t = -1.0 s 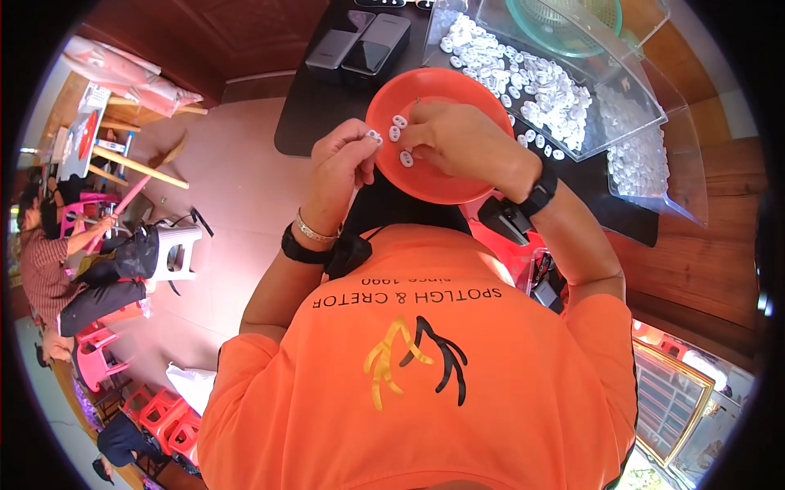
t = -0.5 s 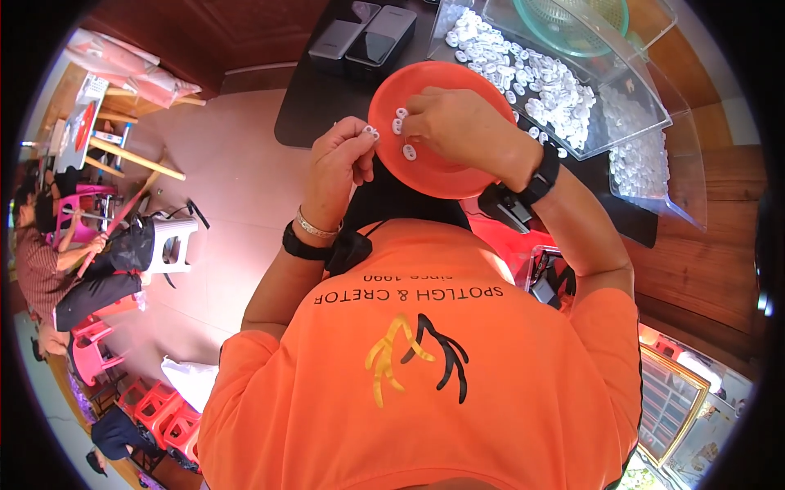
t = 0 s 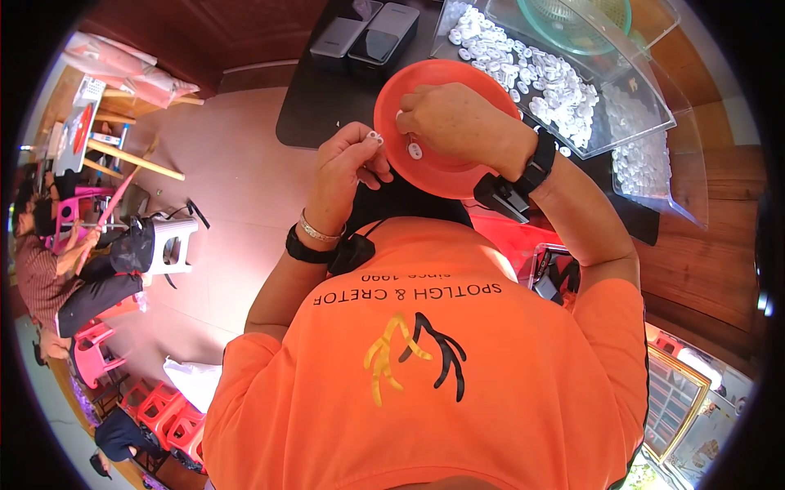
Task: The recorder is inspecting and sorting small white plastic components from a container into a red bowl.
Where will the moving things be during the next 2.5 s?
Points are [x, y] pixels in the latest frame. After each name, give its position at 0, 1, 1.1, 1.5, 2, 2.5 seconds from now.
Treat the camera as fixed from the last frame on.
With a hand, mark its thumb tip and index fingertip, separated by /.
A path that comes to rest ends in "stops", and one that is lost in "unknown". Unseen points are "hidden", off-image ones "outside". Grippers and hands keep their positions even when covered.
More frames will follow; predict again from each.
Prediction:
small white oval plastic component: [375, 137] [379, 133] [383, 128] [405, 120] [429, 129] [429, 136]
tiny metal spring: hidden hidden hidden [458, 95] [439, 118] [441, 129]
left hand: [371, 137]/[380, 151] [375, 133]/[383, 147] [379, 129]/[387, 144] [399, 123]/[402, 140] [428, 130]/[427, 146] [426, 138]/[426, 154]
right hand: [421, 137]/[419, 130] [453, 101]/[439, 93] [460, 105]/[447, 98] [457, 112]/[461, 116] [448, 123]/[446, 124] [448, 137]/[448, 135]

